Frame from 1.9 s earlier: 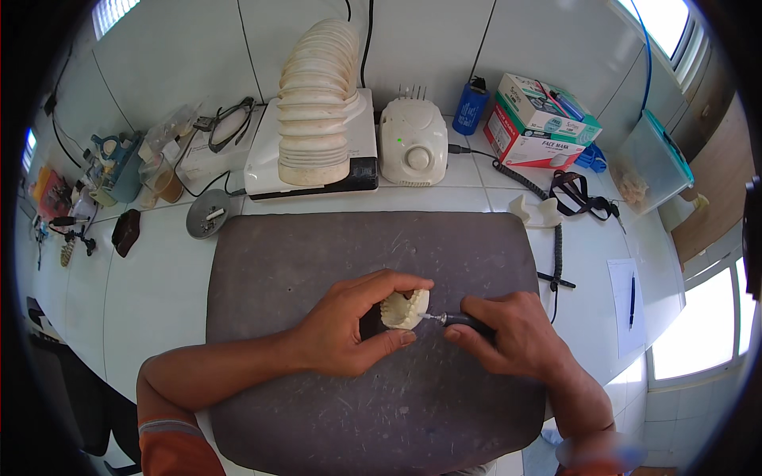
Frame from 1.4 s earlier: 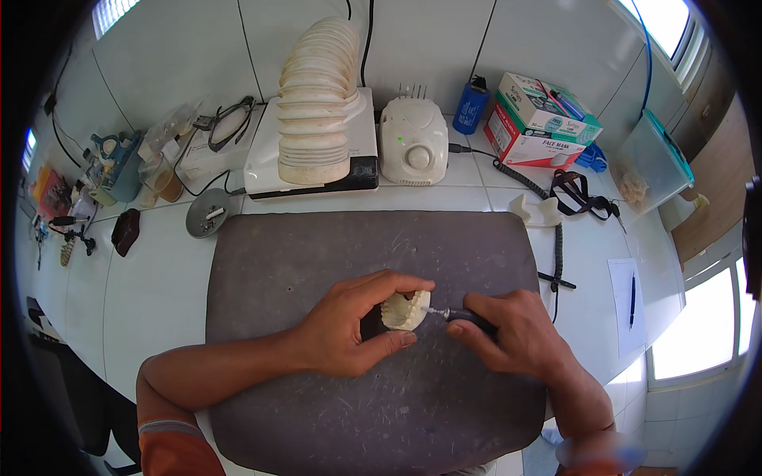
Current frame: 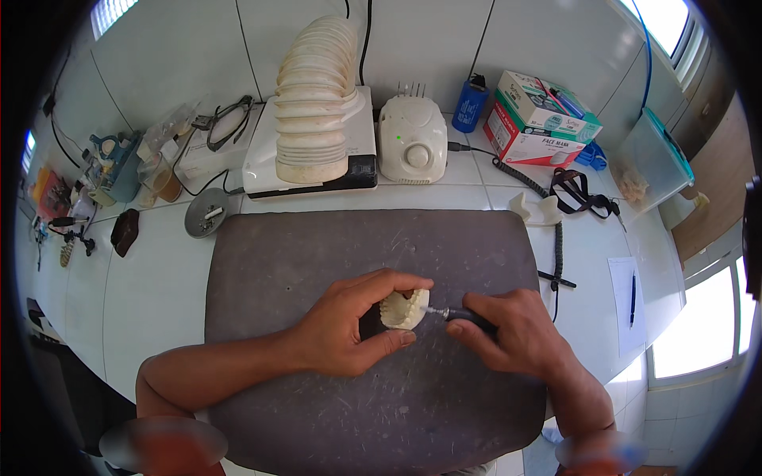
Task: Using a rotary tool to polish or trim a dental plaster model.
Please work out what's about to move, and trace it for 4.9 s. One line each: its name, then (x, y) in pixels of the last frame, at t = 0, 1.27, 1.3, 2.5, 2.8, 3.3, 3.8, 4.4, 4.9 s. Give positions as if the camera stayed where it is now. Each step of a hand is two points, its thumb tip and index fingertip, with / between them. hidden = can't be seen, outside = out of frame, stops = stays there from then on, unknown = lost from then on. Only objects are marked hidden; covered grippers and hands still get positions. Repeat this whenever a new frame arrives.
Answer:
cream dental plaster model: (405, 309) (406, 311) (407, 311) (402, 312) (401, 311) (400, 310) (399, 295) (402, 287) (406, 283)
dark rotary tool handpiece: (483, 320) (482, 320) (483, 319) (478, 318) (476, 324) (477, 321) (496, 269) stops
left hand: (409, 340)/(429, 286) (407, 345)/(427, 290) (408, 344)/(427, 288) (404, 345)/(422, 290) (404, 342)/(420, 288) (405, 341)/(419, 287) (410, 323)/(414, 261) (409, 315)/(417, 256) (413, 310)/(421, 254)
right hand: (447, 328)/(480, 327) (447, 328)/(479, 326) (446, 329)/(479, 327) (443, 328)/(473, 324) (442, 329)/(470, 323) (439, 332)/(470, 326) (471, 281)/(481, 269) (567, 379)/(568, 355) (540, 387)/(541, 384)

